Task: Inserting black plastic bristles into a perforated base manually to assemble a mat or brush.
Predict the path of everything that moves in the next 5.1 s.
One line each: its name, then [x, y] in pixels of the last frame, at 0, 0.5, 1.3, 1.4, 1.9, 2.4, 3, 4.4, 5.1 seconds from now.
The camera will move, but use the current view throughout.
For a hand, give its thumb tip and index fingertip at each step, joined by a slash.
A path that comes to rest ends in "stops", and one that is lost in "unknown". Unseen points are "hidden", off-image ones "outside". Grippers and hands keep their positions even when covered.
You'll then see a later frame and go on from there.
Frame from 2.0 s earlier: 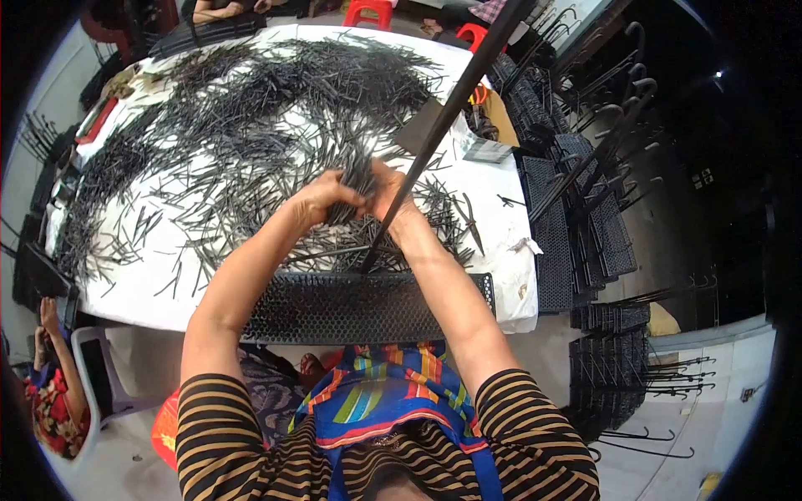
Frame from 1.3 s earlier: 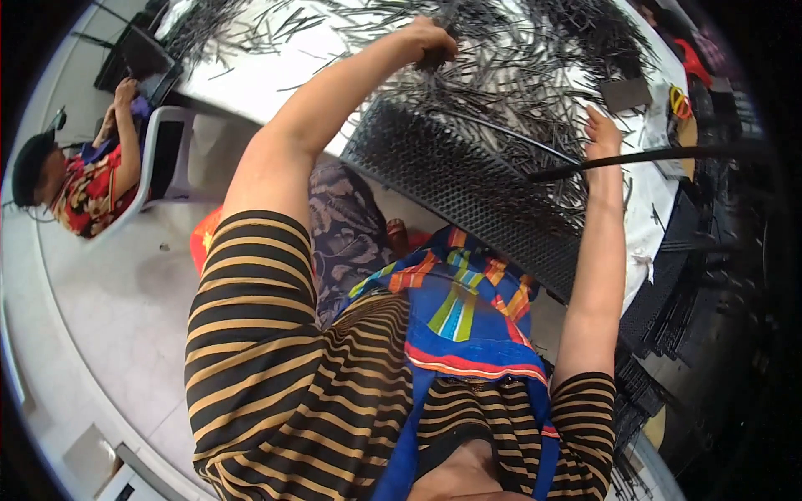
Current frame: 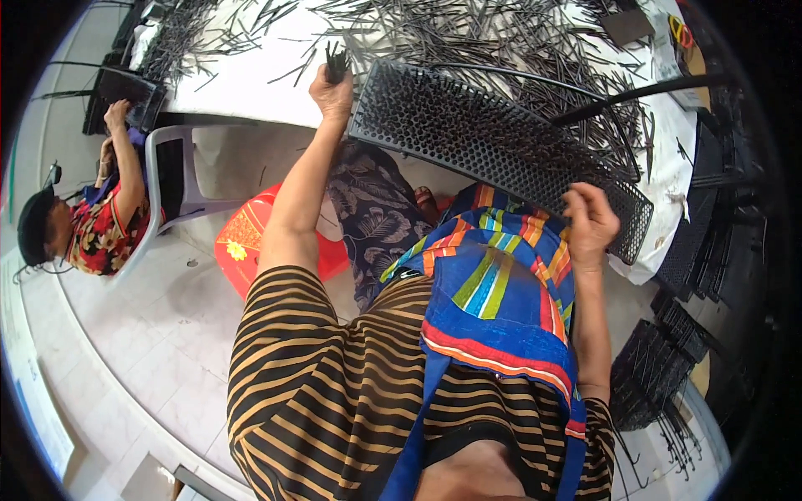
bundle of black plastic bristles: [336, 66] [419, 75] [514, 197] [515, 195] [501, 208] [479, 212] [459, 195] [458, 188] [460, 186]
single black plastic bristle: hidden hidden hidden hidden [536, 221] [538, 194] [496, 139] hidden hidden
left hand: [346, 69]/[338, 70] [438, 70]/[438, 65] [531, 219]/[535, 205] [532, 214]/[535, 203] [519, 219]/[522, 213] [493, 224]/[495, 215] [479, 204]/[480, 197] [477, 196]/[479, 192] [479, 193]/[480, 190]
right hand: [577, 193]/[577, 185] [502, 149]/[498, 140] [535, 198]/[535, 195] [538, 193]/[537, 191] [553, 211]/[553, 211] [555, 182]/[561, 176] [505, 136]/[511, 138] [513, 134]/[519, 133] [523, 147]/[531, 142]

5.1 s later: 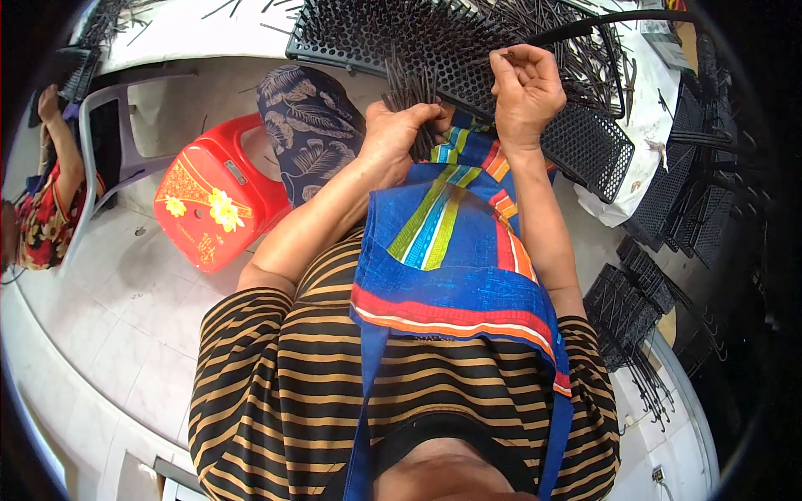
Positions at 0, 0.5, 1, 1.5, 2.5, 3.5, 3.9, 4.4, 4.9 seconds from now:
bundle of black plastic bristles: [415, 100] [418, 103] [426, 102] [432, 103] [429, 105] [432, 103] [437, 104] [433, 109] [439, 112]
left hand: [437, 107]/[439, 105] [443, 109]/[443, 108] [451, 113]/[450, 105] [453, 112]/[451, 109] [450, 112]/[450, 113] [453, 113]/[453, 111] [461, 111]/[462, 106] [454, 115]/[455, 113] [462, 116]/[464, 110]
right hand: [491, 56]/[500, 52] [481, 51]/[489, 48] [476, 74]/[484, 65] [487, 57]/[492, 52] [474, 52]/[474, 45] [471, 63]/[479, 63] [462, 88]/[467, 74] [497, 53]/[511, 52] [468, 97]/[472, 89]

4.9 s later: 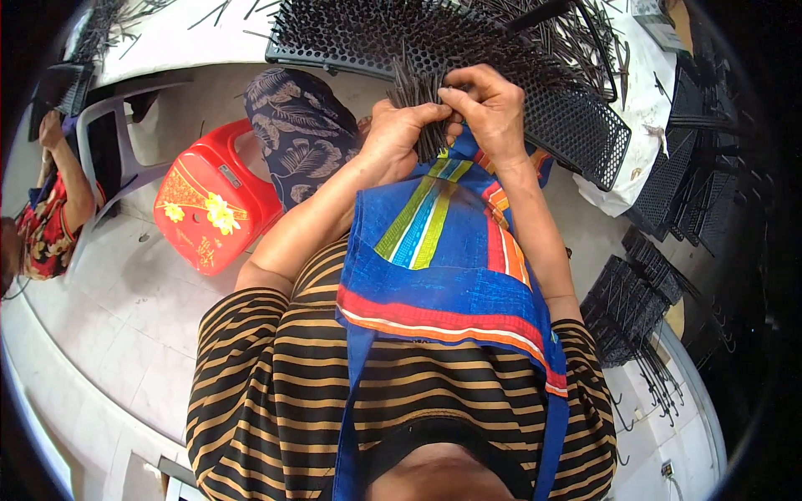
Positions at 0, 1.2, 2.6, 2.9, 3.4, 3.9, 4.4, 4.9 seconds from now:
bundle of black plastic bristles: [422, 104] [425, 103] [437, 101] [438, 99] [439, 99] [440, 101] [447, 104] [433, 103]
left hand: [446, 106]/[449, 101] [448, 107]/[450, 106] [459, 106]/[464, 102] [458, 103]/[463, 102] [460, 104]/[463, 103] [460, 108]/[464, 106] [467, 109]/[472, 104] [457, 114]/[462, 108]
right hand: [451, 87]/[455, 78] [472, 76]/[472, 62] [508, 62]/[517, 60] [502, 65]/[511, 63] [506, 72]/[512, 68] [493, 82]/[497, 78] [481, 91]/[483, 87] [509, 70]/[515, 66]

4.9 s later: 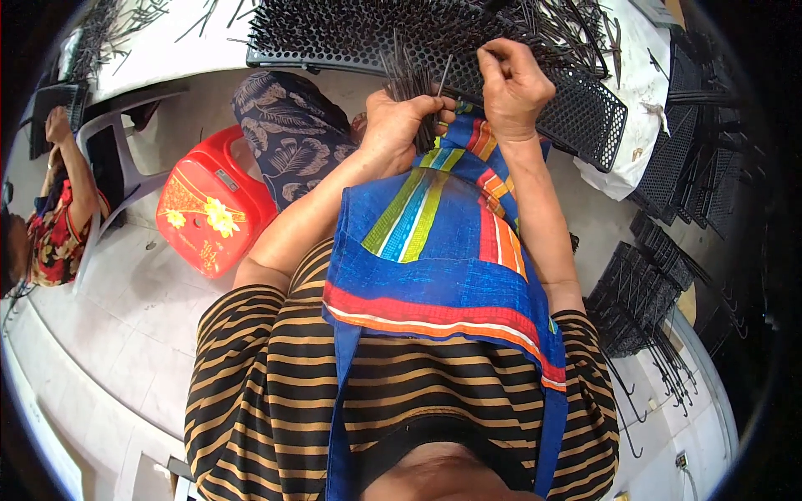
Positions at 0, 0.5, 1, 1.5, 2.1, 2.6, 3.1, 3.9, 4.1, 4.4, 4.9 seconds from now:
bundle of black plastic bristles: [415, 91] [393, 101] [371, 97] [375, 101] [391, 109] [399, 111] [394, 106] [386, 105] [390, 110] [391, 114] [387, 102]
single black plastic bristle: hidden hidden hidden hidden hidden hidden hidden hidden [401, 72] [426, 54] hidden
left hand: [439, 100]/[444, 94] [421, 101]/[422, 94] [392, 95]/[397, 89] [396, 100]/[401, 93] [414, 113]/[418, 105] [423, 121]/[426, 104] [419, 118]/[423, 103] [410, 106]/[413, 100] [416, 114]/[419, 103] [420, 122]/[422, 112] [407, 98]/[411, 95]
right hand: [488, 50]/[493, 46] [441, 69]/[449, 55] [399, 23]/[401, 19] [398, 29]/[396, 23] [396, 38]/[392, 31] [408, 43]/[412, 32] [423, 34]/[430, 27] [408, 38]/[407, 31] [412, 52]/[409, 39] [445, 25]/[448, 23] [430, 20]/[441, 23]

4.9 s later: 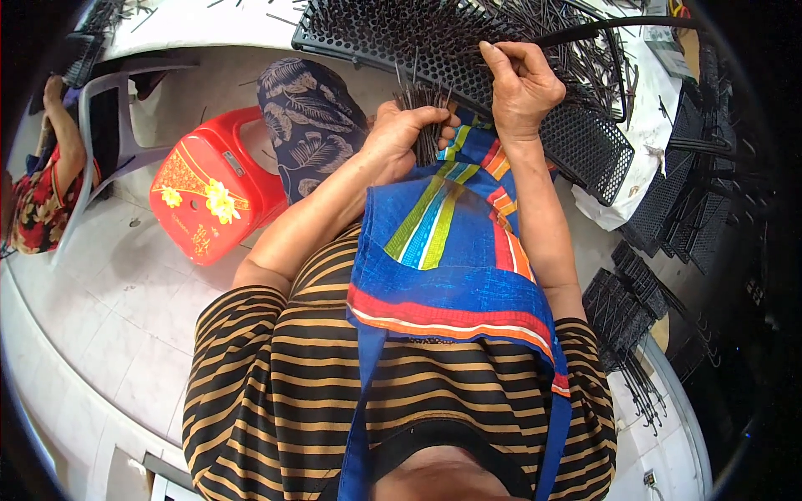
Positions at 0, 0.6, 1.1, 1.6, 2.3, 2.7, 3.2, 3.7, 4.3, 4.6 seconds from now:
bundle of black plastic bristles: [424, 113] [430, 109] [426, 106] [426, 106] [427, 109] [434, 108] [436, 111] [438, 113] [443, 111] [450, 117]
single black plastic bristle: hidden hidden hidden hidden hidden [462, 88] [503, 72] hidden hidden hidden
left hand: [444, 112]/[447, 110] [454, 109]/[458, 103] [451, 111]/[453, 106] [452, 112]/[453, 109] [449, 112]/[451, 105] [454, 110]/[457, 104] [456, 115]/[459, 109] [460, 116]/[463, 110] [462, 114]/[464, 107] [472, 120]/[476, 113]
right hand: [486, 44]/[495, 49] [462, 81]/[465, 71] [476, 61]/[482, 57] [492, 56]/[497, 54] [511, 62]/[521, 61] [484, 69]/[483, 59] [517, 70]/[526, 67] [491, 77]/[495, 70] [501, 71]/[505, 65] [490, 93]/[496, 81]

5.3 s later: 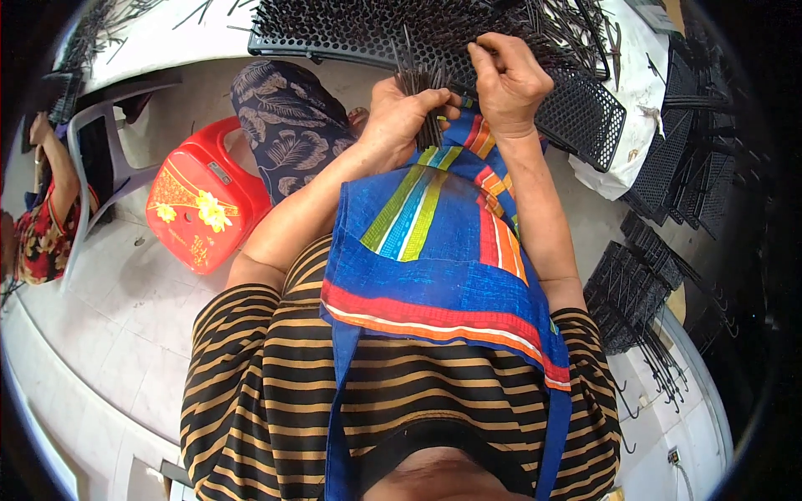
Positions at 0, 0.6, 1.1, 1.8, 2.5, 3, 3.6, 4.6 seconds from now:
bundle of black plastic bristles: [424, 91] [447, 142] [439, 156] [433, 110] [432, 96] [440, 98] stops
single black plastic bristle: hidden [472, 82] [510, 57] hidden hidden hidden hidden hidden
left hand: [444, 92]/[452, 90] [474, 149]/[478, 143] [460, 168]/[465, 164] [454, 106]/[456, 107] [455, 98]/[459, 94] [460, 101]/[461, 100] stops
right hand: [480, 45]/[485, 40] [484, 72]/[485, 59] [508, 56]/[519, 49] [481, 57]/[485, 53] [488, 73]/[491, 65] [485, 58]/[490, 51] [466, 91]/[466, 90] [495, 57]/[499, 50]

